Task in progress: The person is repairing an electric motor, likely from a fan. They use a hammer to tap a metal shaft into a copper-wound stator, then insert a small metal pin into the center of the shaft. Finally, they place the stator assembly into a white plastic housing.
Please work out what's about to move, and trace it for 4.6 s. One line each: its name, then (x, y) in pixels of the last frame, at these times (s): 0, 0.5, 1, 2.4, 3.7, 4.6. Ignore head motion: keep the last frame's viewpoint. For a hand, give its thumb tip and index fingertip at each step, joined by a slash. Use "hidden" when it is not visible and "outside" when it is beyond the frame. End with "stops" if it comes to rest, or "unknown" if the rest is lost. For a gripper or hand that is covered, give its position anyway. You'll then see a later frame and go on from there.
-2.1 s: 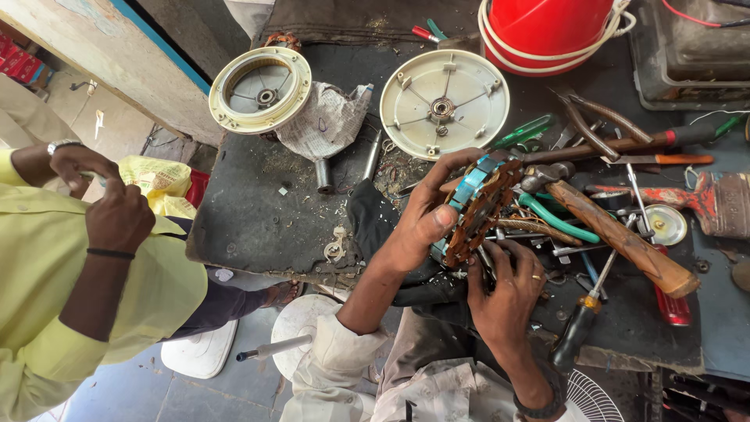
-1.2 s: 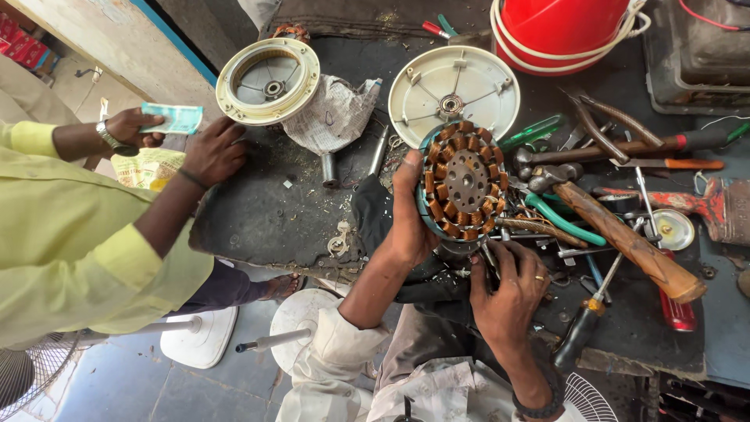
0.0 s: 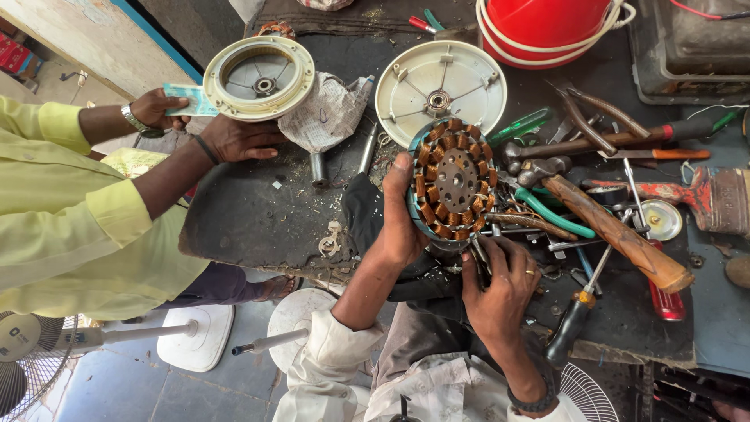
left hand: (399, 155)/(466, 132) (398, 154)/(468, 131) (401, 155)/(466, 132) (396, 160)/(450, 148) (396, 159)/(463, 134) (412, 178)/(453, 131)
right hand: (465, 257)/(483, 239) (466, 258)/(484, 238) (466, 257)/(485, 237) (468, 257)/(486, 236) (466, 260)/(484, 238) (481, 260)/(519, 236)

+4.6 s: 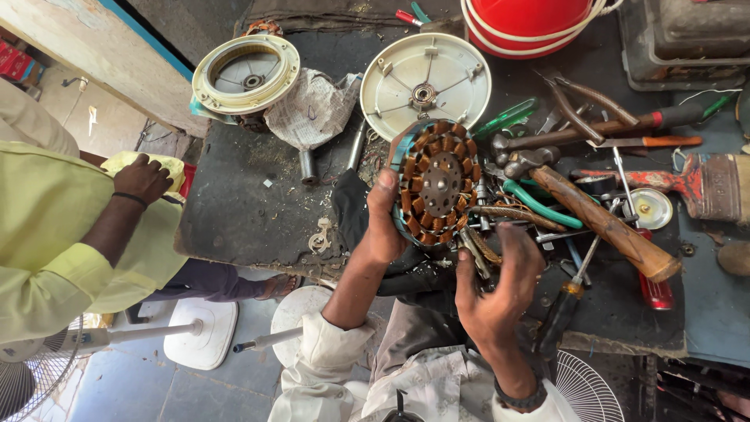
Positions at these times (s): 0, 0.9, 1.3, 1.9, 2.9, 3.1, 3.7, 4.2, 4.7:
copper-wound stator with teal rim: (436, 183) (442, 187) (441, 187) (441, 184) (516, 169) stops
left hand: (385, 170)/(430, 123) (401, 180)/(433, 125) (400, 181)/(433, 124) (402, 183)/(424, 121) (486, 210)/(459, 117) (478, 207)/(455, 116) (483, 214)/(463, 121) (454, 206)/(463, 126) (457, 187)/(456, 127)
right hand: (465, 251)/(501, 225) (442, 237)/(478, 198) (444, 236)/(473, 197) (422, 246)/(481, 194) (529, 212)/(533, 190) (524, 215)/(531, 192) (498, 223)/(542, 178) (501, 225)/(548, 174) (576, 237)/(548, 183)

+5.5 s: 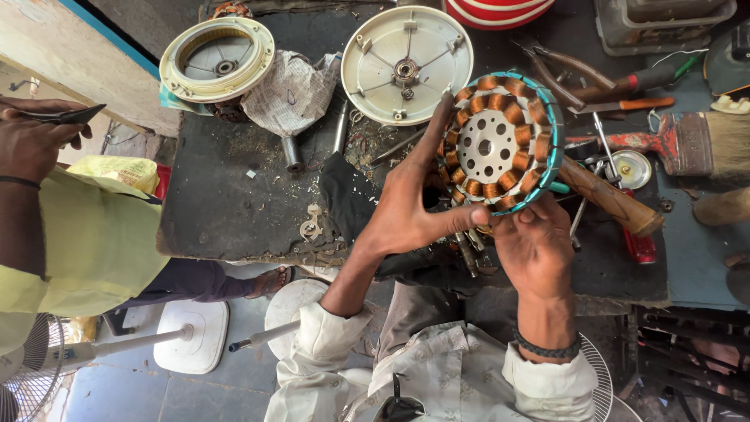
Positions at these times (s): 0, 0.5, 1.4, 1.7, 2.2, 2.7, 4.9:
copper-wound stator with teal rim: (499, 143) (508, 149) (469, 155) (463, 158) (253, 168) (252, 184) (252, 184)
left hand: (478, 207)/(438, 103) (465, 185)/(437, 98) (481, 243)/(441, 97) (470, 247)/(431, 94) (296, 195)/(207, 149) (242, 145)/(196, 120) unknown
right hand: (529, 210)/(513, 185) (544, 220)/(535, 178) (469, 213)/(491, 166) (470, 201)/(485, 170) (515, 223)/(516, 208) (474, 232)/(483, 220) (461, 210)/(475, 202)

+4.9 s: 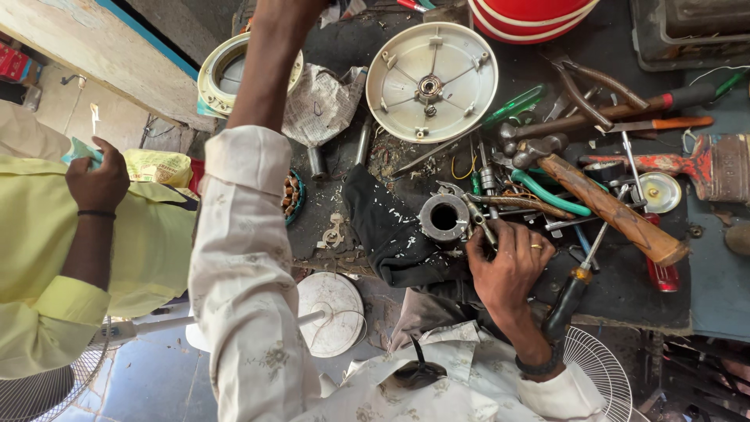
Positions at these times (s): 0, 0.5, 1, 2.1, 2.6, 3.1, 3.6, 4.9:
orange-wound stator with yellow wires: hidden hidden hidden (431, 189) (441, 196) (448, 204) (447, 206) (445, 214)
stepped metal motor shaft: (479, 220) (479, 220) (479, 220) (444, 181) (442, 178) (462, 149) (462, 203) hidden
right hand: (479, 230)/(494, 223) (479, 232)/(494, 224) (480, 235)/(496, 229) (440, 192)/(451, 179) (440, 193)/(455, 168) (455, 173)/(454, 140) (466, 213)/(457, 192) (323, 238)/(295, 135)

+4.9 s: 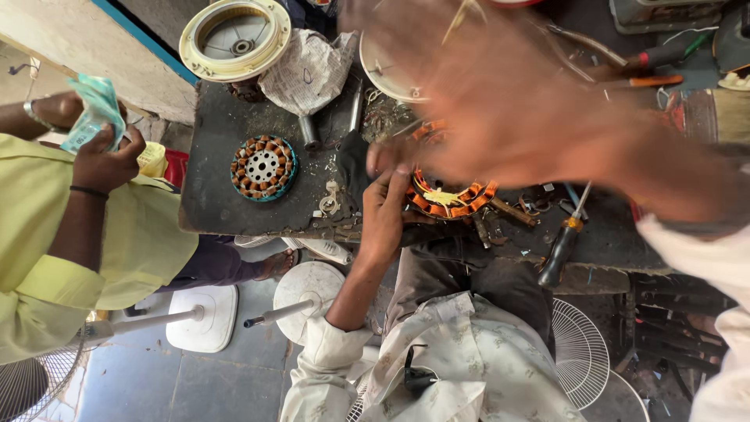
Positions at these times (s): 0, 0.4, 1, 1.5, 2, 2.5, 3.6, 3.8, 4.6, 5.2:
orange-wound stator with yellow wires: (449, 176) (445, 175) (447, 174) (441, 175) (442, 182) (421, 156) (338, 64) (335, 62) stops
stepped metal motor shaft: hidden (439, 148) (449, 150) (443, 156) (527, 180) (608, 204) (526, 200) stops
left hand: (401, 168)/(424, 168) (401, 166)/(424, 164) (399, 167)/(423, 164) (399, 165)/(422, 167) (400, 169)/(424, 170) (368, 155)/(399, 165) (287, 83)/(320, 97) (284, 81)/(312, 97) (286, 81)/(309, 92) (282, 77)/(305, 89)
right hand: (344, 182)/(319, 60) (421, 93)/(439, 154) (419, 99)/(452, 156) (421, 103)/(450, 162) (414, 121)/(443, 171) (696, 169)/(689, 203) (501, 237)/(496, 220) stops

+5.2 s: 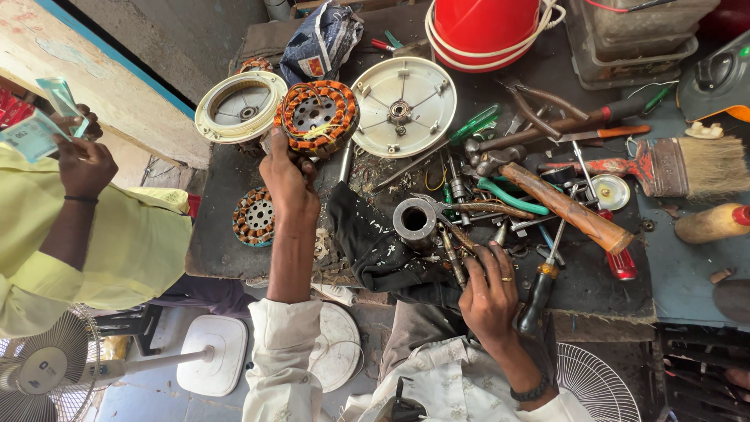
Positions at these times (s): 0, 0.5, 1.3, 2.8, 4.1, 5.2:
orange-wound stator with yellow wires: (316, 117) (314, 106) (287, 69) hidden hidden hidden
stepped metal motor shaft: (499, 236) (502, 237) (501, 235) (505, 241) (469, 218) (477, 217)
left hand: (275, 131)/(295, 140) (272, 119)/(292, 123) (249, 79)/(269, 83) (284, 104)/(294, 91) (439, 224)/(442, 198) (433, 219)/(433, 202)
right hand: (476, 272)/(469, 257) (476, 273)/(471, 257) (476, 271)/(472, 257) (497, 267)/(489, 252) (512, 215)/(492, 210) (532, 213)/(521, 207)

